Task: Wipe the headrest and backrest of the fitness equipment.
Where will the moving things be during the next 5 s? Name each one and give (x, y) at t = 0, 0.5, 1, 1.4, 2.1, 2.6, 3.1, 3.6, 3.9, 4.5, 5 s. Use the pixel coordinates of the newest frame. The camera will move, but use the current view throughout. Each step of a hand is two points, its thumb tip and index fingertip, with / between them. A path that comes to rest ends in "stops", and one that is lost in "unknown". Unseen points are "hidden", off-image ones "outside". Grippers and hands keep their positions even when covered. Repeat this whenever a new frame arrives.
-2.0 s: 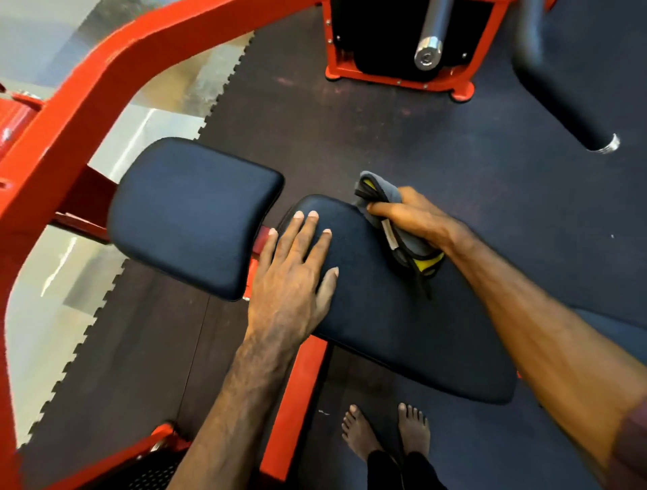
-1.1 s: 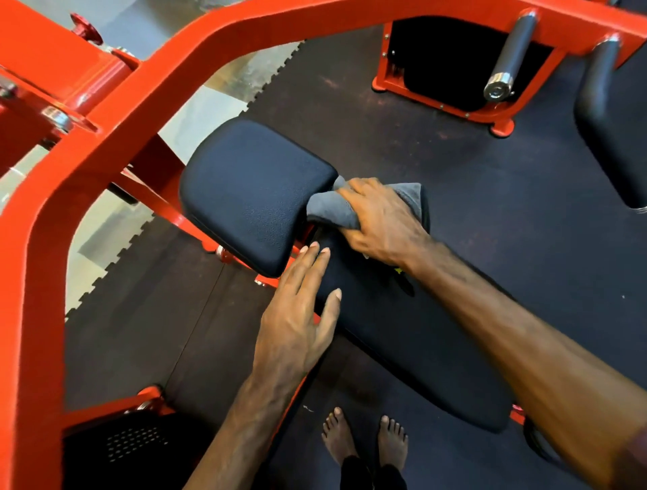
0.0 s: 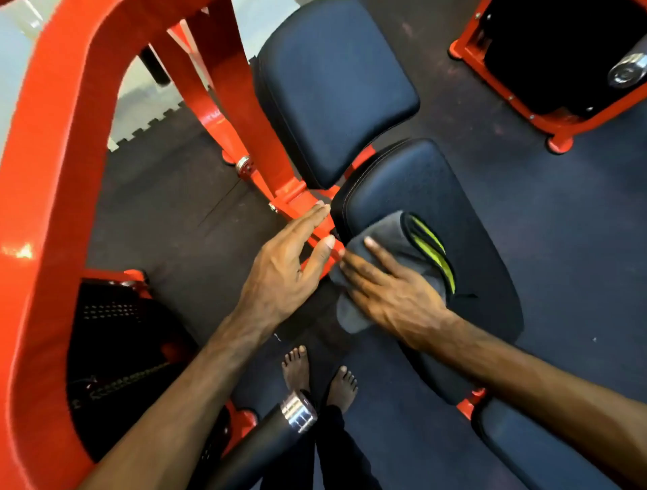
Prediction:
grey towel with yellow-green underside: (396, 263) (399, 291) (395, 346) (389, 366) hidden hidden (421, 391) (465, 405) (488, 373) (526, 333) (542, 291)
left hand: (329, 240)/(325, 210) (350, 257)/(347, 217) (355, 277)/(359, 237) (394, 296)/(416, 265) (433, 334)/(452, 322) (431, 341)/(447, 329) (438, 347)/(455, 334) (456, 338)/(474, 321) (465, 329)/(481, 309) (476, 291)/(488, 269) (530, 264)/(507, 242)
right hand: (362, 285)/(353, 270) (370, 311)/(358, 290) (363, 353)/(356, 329) (427, 355)/(425, 356) unknown

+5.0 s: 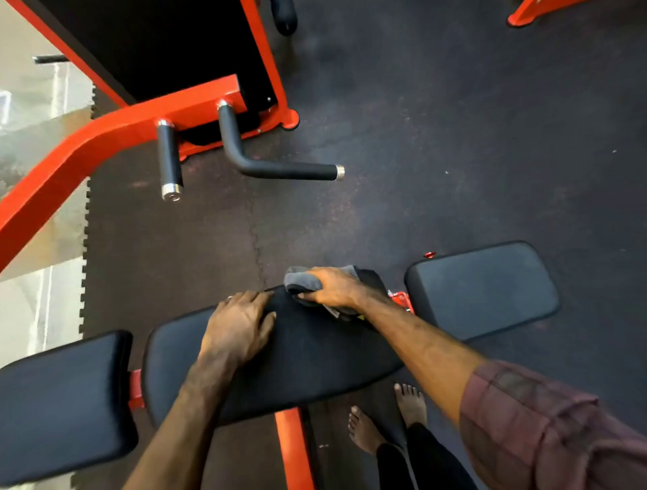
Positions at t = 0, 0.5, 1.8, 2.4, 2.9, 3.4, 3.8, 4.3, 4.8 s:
grey towel with yellow-green underside: (319, 285) (520, 232) outside outside outside outside outside outside outside
left hand: (273, 314)/(266, 300) (370, 247)/(361, 212) outside outside outside outside outside outside outside
right hand: (300, 297)/(307, 284) (510, 250)/(489, 227) outside outside outside outside outside outside outside

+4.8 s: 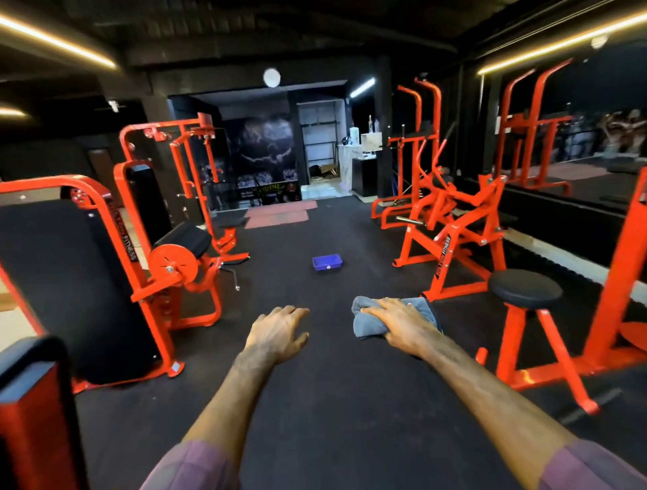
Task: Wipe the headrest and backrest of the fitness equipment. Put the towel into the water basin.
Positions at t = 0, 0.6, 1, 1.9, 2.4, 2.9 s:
grey towel with yellow-green underside: (391, 316) (352, 234) (346, 215) (333, 197) (330, 202) (328, 221)
left hand: (306, 334)/(306, 308) (313, 239)/(312, 231) (317, 214)/(317, 208) (313, 196)/(312, 194) (317, 200)/(316, 200) (316, 218)/(315, 219)
right hand: (392, 333)/(363, 315) (352, 239)/(338, 231) (346, 220)/(336, 214) (330, 200)/(326, 197) (328, 204)/(324, 201) (326, 222)/(323, 221)

